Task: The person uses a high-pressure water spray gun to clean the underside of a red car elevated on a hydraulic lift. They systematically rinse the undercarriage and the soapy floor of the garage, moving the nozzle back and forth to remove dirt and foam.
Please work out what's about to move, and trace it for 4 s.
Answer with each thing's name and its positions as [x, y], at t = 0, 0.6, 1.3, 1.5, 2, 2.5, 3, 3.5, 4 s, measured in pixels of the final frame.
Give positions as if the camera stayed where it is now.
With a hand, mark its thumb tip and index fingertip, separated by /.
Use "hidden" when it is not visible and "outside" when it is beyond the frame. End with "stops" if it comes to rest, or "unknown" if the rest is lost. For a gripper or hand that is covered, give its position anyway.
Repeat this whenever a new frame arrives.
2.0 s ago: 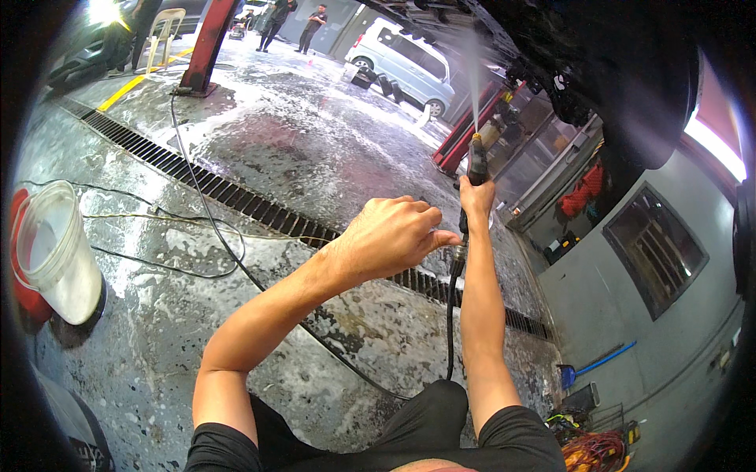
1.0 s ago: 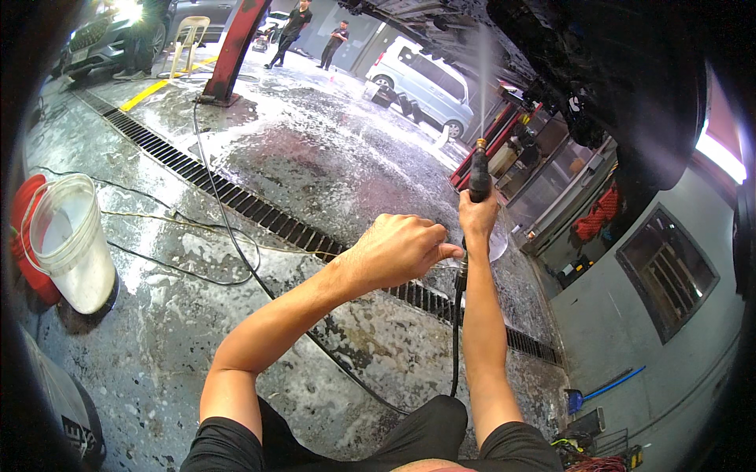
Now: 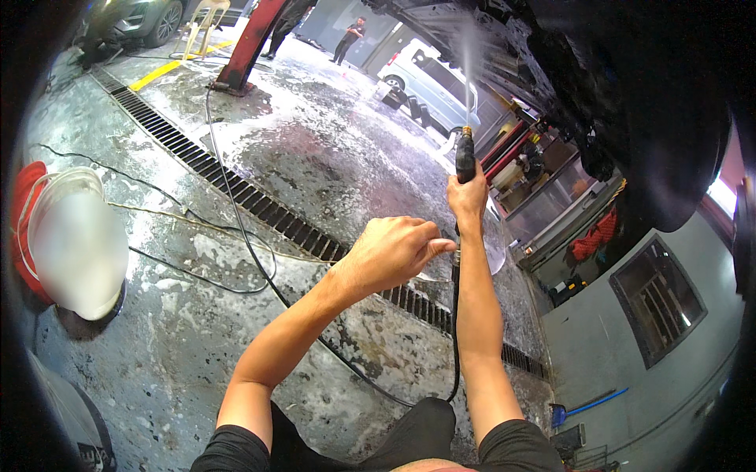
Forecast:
black and red pressure washer spray gun: [465, 163] [433, 145] [368, 134] [372, 121] [432, 128] [495, 181] [504, 197] [501, 189] [511, 202]
left hand: [447, 249]/[426, 245] [329, 305]/[316, 301] [273, 300]/[259, 298] [275, 298]/[260, 299] [278, 299]/[264, 300] [276, 302]/[263, 303] [277, 306]/[265, 306] stops
right hand: [456, 177]/[468, 160] [421, 161]/[446, 139] [357, 148]/[390, 127] [359, 134]/[394, 116] [418, 139]/[444, 125] [479, 185]/[499, 181] [494, 201]/[496, 208] [490, 193]/[489, 198] [499, 200]/[499, 202]

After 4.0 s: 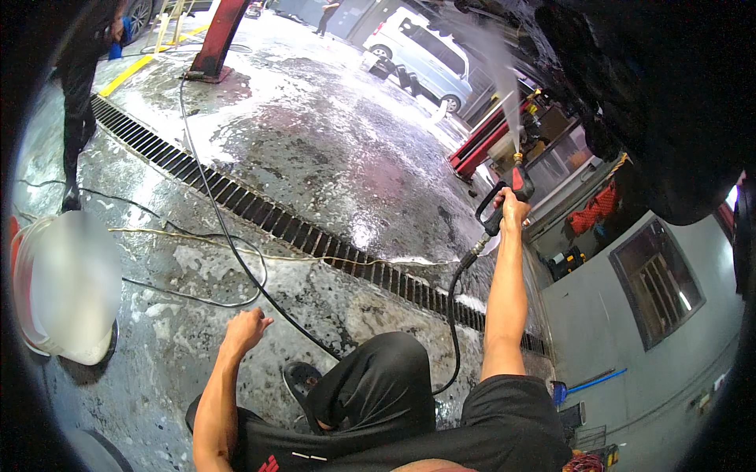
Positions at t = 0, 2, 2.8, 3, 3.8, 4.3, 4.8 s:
black and red pressure washer spray gun: [516, 190] [501, 214] [499, 215] [508, 228] [543, 275] [576, 311] [586, 334]
right hand: [503, 187]/[503, 190] [493, 207]/[491, 211] [489, 209]/[489, 213] [498, 220]/[496, 225] [526, 273]/[526, 275] [565, 310]/[565, 314] [575, 332]/[574, 335]

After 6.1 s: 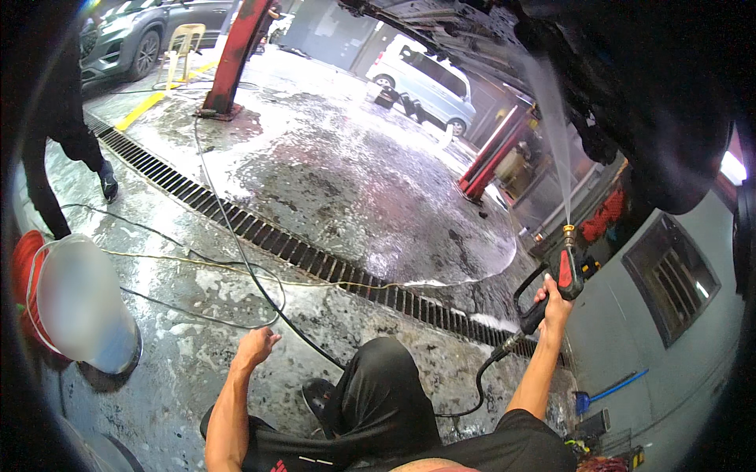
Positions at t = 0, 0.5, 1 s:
black and red pressure washer spray gun: [563, 275] [500, 234] [458, 181]
left hand: [280, 338]/[270, 339] [276, 334]/[266, 337] [266, 332]/[257, 335]
right hand: [548, 276]/[552, 275] [481, 234]/[483, 235] [441, 175]/[444, 177]

